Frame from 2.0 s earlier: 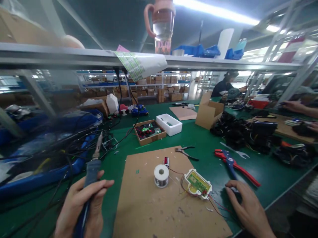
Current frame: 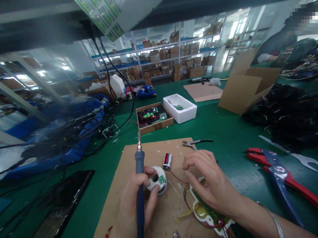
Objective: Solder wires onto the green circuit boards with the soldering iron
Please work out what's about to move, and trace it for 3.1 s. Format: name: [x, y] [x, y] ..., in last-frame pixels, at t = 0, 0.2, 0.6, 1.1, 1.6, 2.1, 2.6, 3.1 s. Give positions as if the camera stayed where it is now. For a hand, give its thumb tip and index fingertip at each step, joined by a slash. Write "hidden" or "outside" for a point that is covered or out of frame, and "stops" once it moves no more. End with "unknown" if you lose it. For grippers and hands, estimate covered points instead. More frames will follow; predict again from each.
blue-handled soldering iron: [140, 167] [148, 167] [145, 167] [146, 166] [142, 166] [144, 170] [158, 172] [160, 172]
white solder wire spool: [158, 180] [159, 180] [158, 180] [158, 180] [157, 180] [159, 191] [168, 193] [169, 199]
red, black and yellow wires: [187, 202] [187, 202] [187, 202] [187, 202] [183, 212] [182, 193] [180, 191] [178, 194]
left hand: [152, 187]/[149, 188] [153, 187]/[155, 192] [158, 185]/[155, 186] [154, 187]/[152, 189] [160, 190]/[151, 182] [162, 200]/[152, 193] [167, 191]/[163, 203] [166, 192]/[161, 199]
right hand: [191, 171]/[188, 172] [190, 173]/[187, 175] [187, 177]/[185, 181] [189, 179]/[184, 181] [195, 235]/[183, 217] [185, 193]/[187, 193] [181, 194]/[183, 195] [178, 201]/[179, 196]

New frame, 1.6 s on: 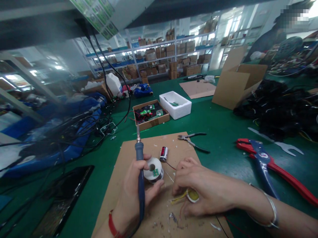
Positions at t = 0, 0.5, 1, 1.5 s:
blue-handled soldering iron: [140, 157] [141, 161] [154, 161] [156, 162]
white solder wire spool: [154, 170] [156, 180] [164, 180] [165, 186]
red, black and yellow wires: [178, 196] [177, 180] [175, 178] [173, 181]
left hand: [157, 178]/[148, 171] [159, 187]/[149, 180] [163, 177]/[159, 186] [161, 179]/[157, 184]
right hand: [188, 214]/[177, 199] [179, 179]/[181, 180] [176, 180]/[178, 181] [173, 187]/[173, 182]

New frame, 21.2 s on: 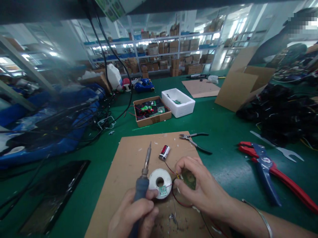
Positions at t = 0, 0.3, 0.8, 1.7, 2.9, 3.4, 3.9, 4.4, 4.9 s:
blue-handled soldering iron: hidden [148, 190] [148, 190] [149, 191] [150, 189] [152, 189] [153, 190] [155, 182] [155, 181]
red, black and yellow wires: [175, 181] [174, 182] [174, 184] [172, 189] stops
right hand: [180, 181]/[178, 177] [177, 179]/[178, 179] [176, 178]/[182, 179] [174, 187]/[172, 191] [173, 183]/[172, 188] [174, 183]/[172, 187] [174, 181]/[173, 187] [175, 182]/[173, 188] [175, 186]/[173, 191]

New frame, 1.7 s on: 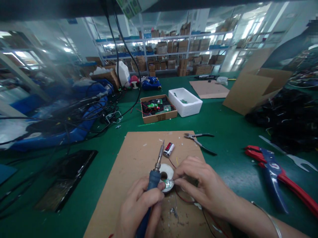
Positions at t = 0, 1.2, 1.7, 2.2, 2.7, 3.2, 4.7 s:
blue-handled soldering iron: [153, 182] [155, 181] [156, 181] [157, 182] [159, 175] [159, 174] hidden

